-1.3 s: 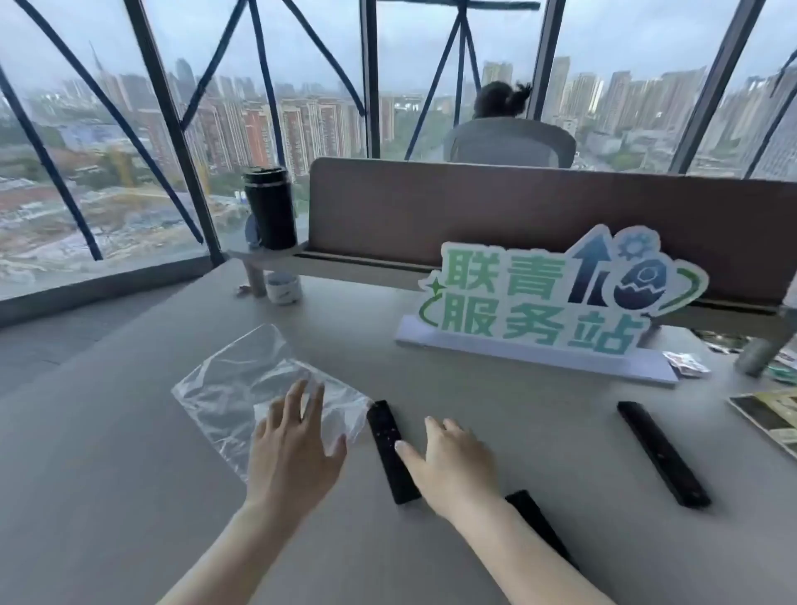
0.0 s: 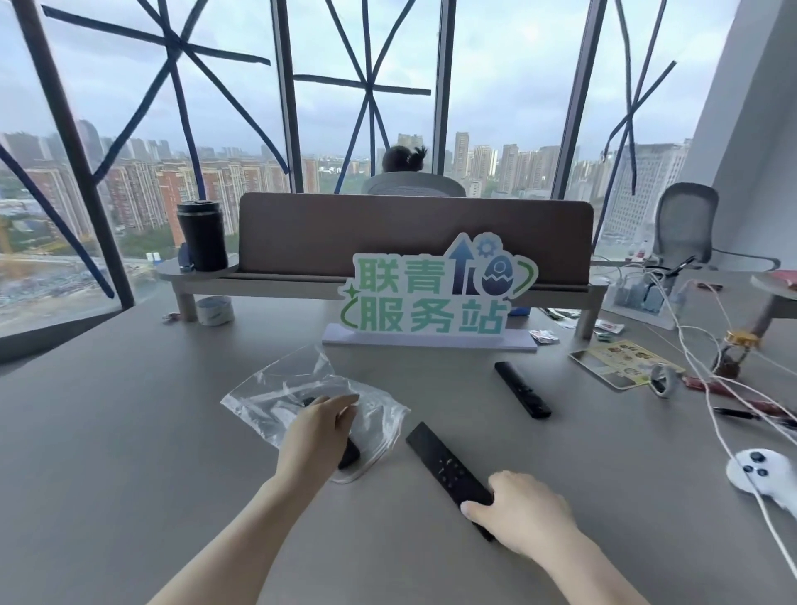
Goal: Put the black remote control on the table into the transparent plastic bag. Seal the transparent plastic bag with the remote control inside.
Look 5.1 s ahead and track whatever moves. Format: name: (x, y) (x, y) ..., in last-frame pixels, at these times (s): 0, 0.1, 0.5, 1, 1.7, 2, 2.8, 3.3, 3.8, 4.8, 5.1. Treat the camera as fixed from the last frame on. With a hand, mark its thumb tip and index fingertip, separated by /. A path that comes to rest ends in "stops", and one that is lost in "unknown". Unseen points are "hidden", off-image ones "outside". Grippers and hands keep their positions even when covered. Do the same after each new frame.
transparent plastic zip bag: (311, 409) (312, 410) (327, 411) (330, 413) (329, 417) (325, 420) (371, 370) (429, 410) (478, 417) (469, 417) (438, 410)
small black remote control: (341, 443) (341, 443) (341, 443) (341, 443) (341, 443) (341, 443) (361, 441) (378, 440) (418, 446) (427, 445) (419, 444)
wide black remote control: (453, 479) (457, 476) (442, 441) (363, 413) (363, 413) hidden hidden (436, 471) (468, 486) (448, 504) (418, 498)
long slim black remote control: (523, 389) (523, 389) (523, 389) (523, 390) (491, 441) (369, 426) (401, 437) (430, 446) (493, 455) (498, 478) (468, 467)
left hand: (348, 407)/(357, 396) (355, 412)/(363, 403) (391, 389)/(398, 381) (378, 404)/(384, 399) (384, 401)/(390, 408) (370, 415)/(375, 407) (318, 309)/(318, 304) (350, 316)/(350, 307) (433, 301)/(432, 300) (423, 294)/(424, 305) (373, 284)/(377, 293)
right hand: (463, 500)/(496, 512) (473, 495)/(501, 512) (480, 436)/(480, 462) (551, 398)/(552, 398) (515, 443)/(532, 454) (434, 450)/(421, 444) (447, 307)/(437, 301) (493, 288)/(501, 307) (438, 301)/(441, 287) (435, 295)/(440, 305) (467, 294)/(474, 310)

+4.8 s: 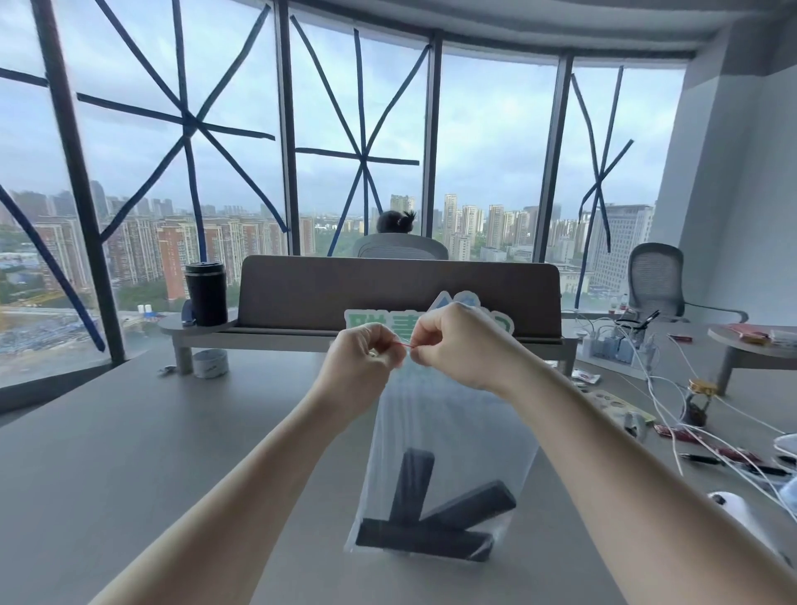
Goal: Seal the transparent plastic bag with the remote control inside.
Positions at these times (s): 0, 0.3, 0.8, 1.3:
transparent plastic zip bag: (438, 455) (414, 450) (368, 444) (320, 437)
wide black remote control: (423, 540) (397, 537) (354, 531) (320, 521)
long slim black remote control: (466, 511) (440, 503) (389, 495) (347, 477)
left hand: (401, 348)/(401, 358) (359, 340)/(362, 347) (304, 340)/(308, 347) (251, 340)/(254, 341)
right hand: (411, 349)/(415, 358) (438, 348)/(445, 362) (457, 361)/(460, 374) (383, 330)/(394, 345)

